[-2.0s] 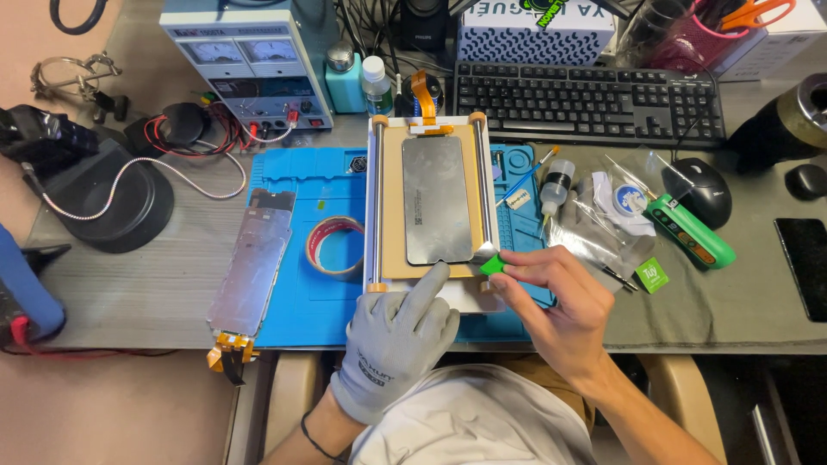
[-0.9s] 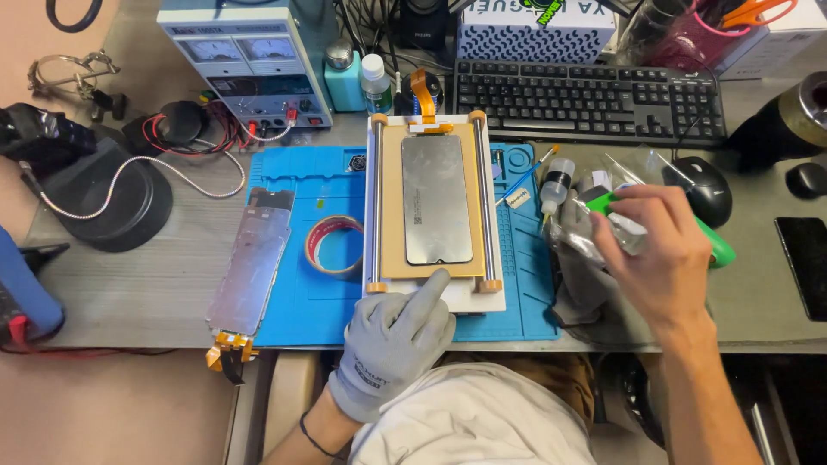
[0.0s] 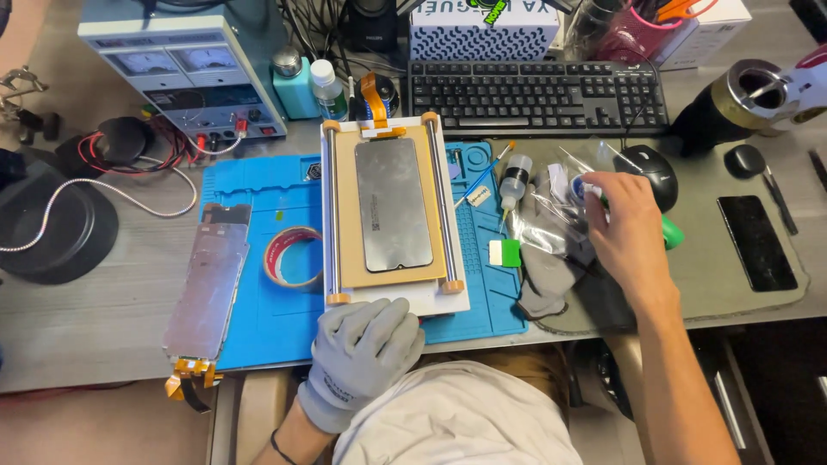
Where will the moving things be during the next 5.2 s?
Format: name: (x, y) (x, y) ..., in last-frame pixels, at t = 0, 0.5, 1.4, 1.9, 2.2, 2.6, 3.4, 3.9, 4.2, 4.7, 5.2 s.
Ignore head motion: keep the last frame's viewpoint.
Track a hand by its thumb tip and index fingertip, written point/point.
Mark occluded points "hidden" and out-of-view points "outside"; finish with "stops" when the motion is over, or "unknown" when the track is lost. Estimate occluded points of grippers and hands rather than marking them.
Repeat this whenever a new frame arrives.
blue spool of cutting wire: (583, 187) (599, 182) (525, 352) (493, 312) (469, 284) (460, 245) (455, 214) (451, 211) (450, 216) (453, 195) (451, 216)
left hand: (408, 315)/(410, 323) (400, 316)/(412, 325) (519, 387)/(536, 294) (385, 343)/(410, 376) (334, 306)/(355, 349) (327, 313)/(344, 349) (369, 319)/(377, 333) (363, 312)/(368, 328) (360, 310)/(362, 331) (373, 298)/(373, 312) (327, 291)/(338, 310)
right hand: (592, 197)/(581, 181) (618, 171)/(605, 164) (531, 331)/(515, 306) (491, 302)/(507, 279) (477, 279)/(488, 256) (463, 246)/(473, 222) (461, 214)/(481, 197) (455, 212)/(479, 195) (452, 223)/(462, 194) (456, 198)/(466, 173) (451, 224)/(464, 197)

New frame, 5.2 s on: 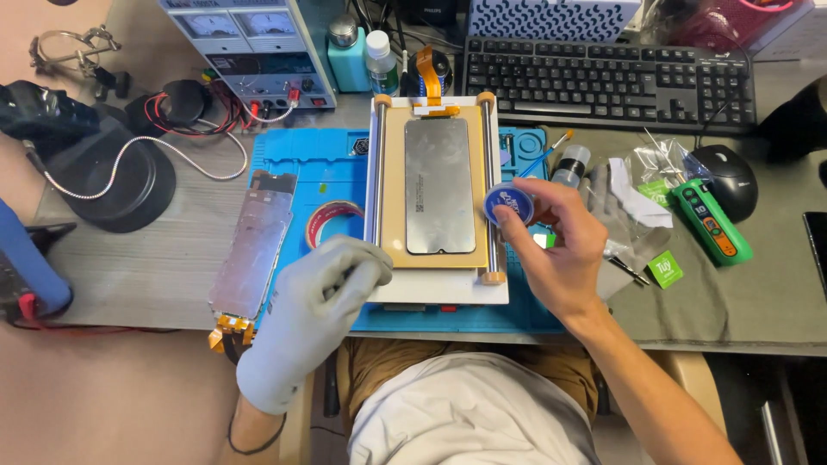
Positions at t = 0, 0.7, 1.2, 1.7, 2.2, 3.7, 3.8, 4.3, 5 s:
blue spool of cutting wire: (509, 205) (504, 219) (501, 223) (516, 210) (510, 199) (505, 171) (506, 161) (516, 134) (509, 129)
left hand: (371, 268)/(379, 288) (339, 204)/(357, 243) (333, 202)/(351, 237) (344, 185)/(365, 215) (333, 172)/(354, 206) (345, 134)/(357, 161) (348, 134)/(362, 164) (355, 146)/(369, 172) (350, 125)/(363, 143)
right hand: (502, 213)/(519, 186) (491, 223)/(522, 198) (497, 228)/(530, 210) (509, 211)/(545, 199) (502, 197)/(539, 184) (500, 164)/(523, 151) (502, 155)/(524, 141) (512, 126)/(532, 114) (505, 122)/(527, 112)

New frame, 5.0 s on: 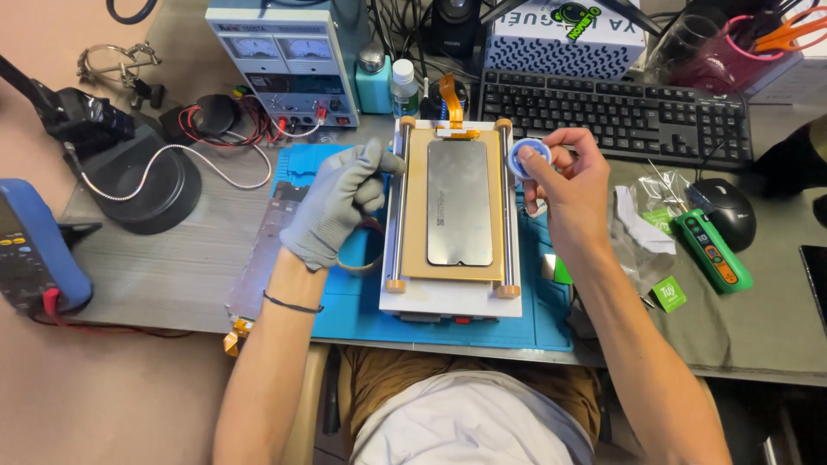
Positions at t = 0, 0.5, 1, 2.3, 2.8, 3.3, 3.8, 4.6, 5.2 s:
blue spool of cutting wire: (529, 158) (517, 166) (527, 146) (520, 127) (527, 120) (531, 111) (534, 110) (529, 95) (507, 79)
left hand: (380, 147)/(391, 164) (370, 124)/(373, 140) (382, 137)/(384, 148) (367, 101)/(384, 113) (372, 98)/(389, 109) (373, 109)/(388, 120) (372, 101)/(388, 110) (362, 110)/(384, 127) (373, 134)/(395, 153)
right hand: (526, 151)/(546, 143) (512, 159)/(535, 149) (523, 138)/(546, 130) (516, 121)/(542, 112) (525, 116)/(550, 108) (530, 103)/(555, 98) (536, 102)/(561, 97) (526, 84)/(551, 89) (501, 67)/(523, 66)

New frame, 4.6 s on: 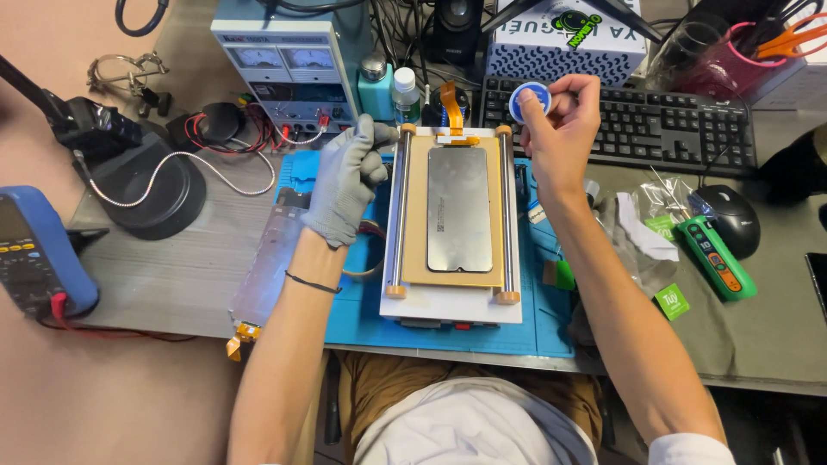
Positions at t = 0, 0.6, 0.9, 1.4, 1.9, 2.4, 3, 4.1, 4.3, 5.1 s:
green-handled razor scraper: (558, 274) (558, 274) (558, 274) (558, 274) (558, 274) (558, 274) (558, 274) (558, 274) (558, 274) (544, 290)
blue spool of cutting wire: (530, 102) (507, 86) (494, 78) (485, 68) (482, 59) (479, 62) (486, 74) (632, 191) (661, 214) (649, 214)
left hand: (365, 117)/(386, 134) (375, 140)/(397, 159) (382, 137)/(406, 156) (389, 139)/(408, 156) (395, 138)/(414, 152) (378, 128)/(405, 142) (330, 130)/(355, 132) (376, 219)/(390, 208) (388, 252)/(397, 241) (417, 279)/(437, 276)
right hand: (527, 91)/(552, 96) (502, 74)/(524, 74) (489, 68)/(509, 66) (480, 58)/(501, 54) (478, 49)/(498, 45) (476, 54)/(495, 49) (486, 67)/(502, 61) (697, 209)/(668, 179) (692, 244)/(665, 208) (538, 314)/(553, 279)

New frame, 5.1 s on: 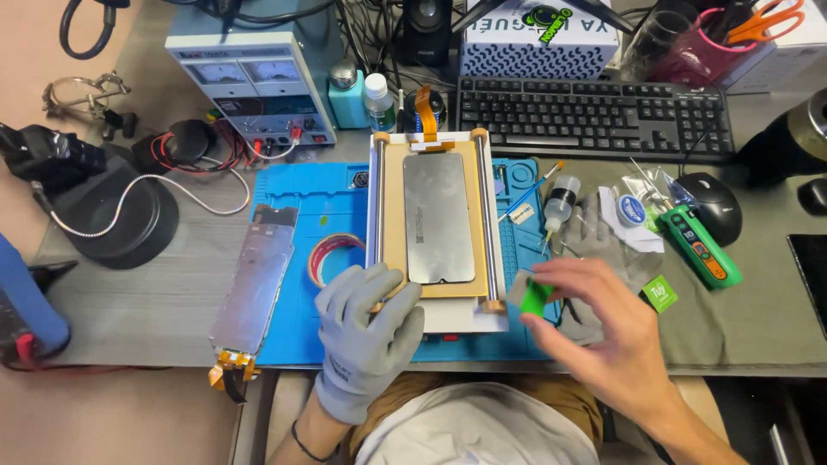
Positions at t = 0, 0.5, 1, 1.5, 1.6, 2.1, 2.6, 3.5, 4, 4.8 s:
green-handled razor scraper: (530, 294) (484, 292) (480, 288) (481, 288) (481, 287) (483, 283) (486, 274) (496, 257) (518, 269) (486, 283)
phone display panel with orange flex cable: (438, 217) (438, 217) (438, 217) (438, 215) (438, 215) (438, 213) (435, 210) (430, 182) (430, 122) (416, 62)
left hand: (398, 293)/(418, 289) (401, 294)/(412, 287) (400, 293)/(411, 288) (401, 293)/(418, 288) (399, 292)/(417, 287) (396, 293)/(413, 288) (397, 270)/(399, 266) (399, 206)/(403, 203) (385, 99)/(392, 101) outside
right hand: (524, 320)/(537, 284) (482, 310)/(494, 290) (478, 306)/(492, 292) (480, 306)/(508, 313) (481, 305)/(507, 311) (484, 303)/(505, 301) (484, 298)/(510, 292) (496, 276)/(527, 269) (517, 287)/(546, 281) (492, 303)/(504, 291)

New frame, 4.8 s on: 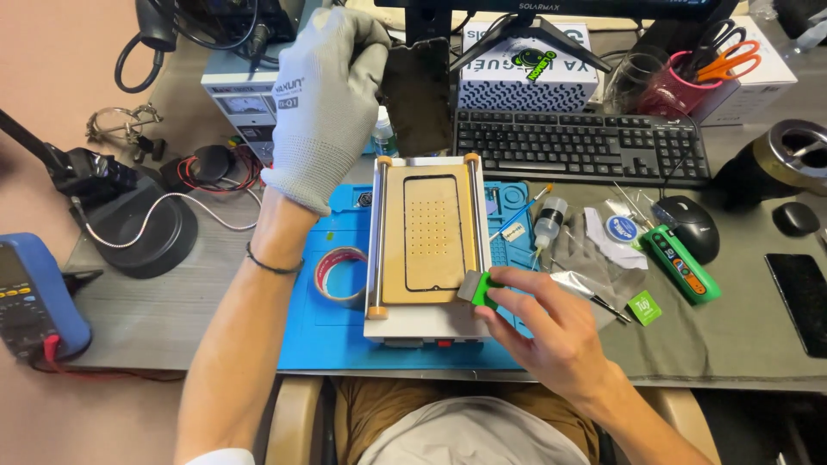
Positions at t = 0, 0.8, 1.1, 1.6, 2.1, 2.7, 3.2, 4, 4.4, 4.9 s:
green-handled razor scraper: (478, 289) (501, 283) (518, 281) (529, 276) (527, 276) (522, 275) (509, 284) (504, 294) stops
phone display panel with orange flex cable: (416, 98) (301, 113) (289, 269) (334, 280) stops
left hand: (370, 48)/(380, 47) (143, 88)/outside (259, 159)/(262, 168) (315, 223)/(320, 226) (306, 214)/(328, 221) (287, 205)/(301, 202) (384, 308)/(389, 305) (386, 310)/(402, 300) stops
right hand: (483, 308)/(494, 296) (503, 304)/(516, 292) (525, 298)/(536, 290) (531, 291)/(547, 281) (533, 288)/(546, 280) (527, 287)/(538, 278) (515, 294)/(525, 284) (470, 347)/(491, 313) (462, 366)/(495, 321) (469, 352)/(496, 320)

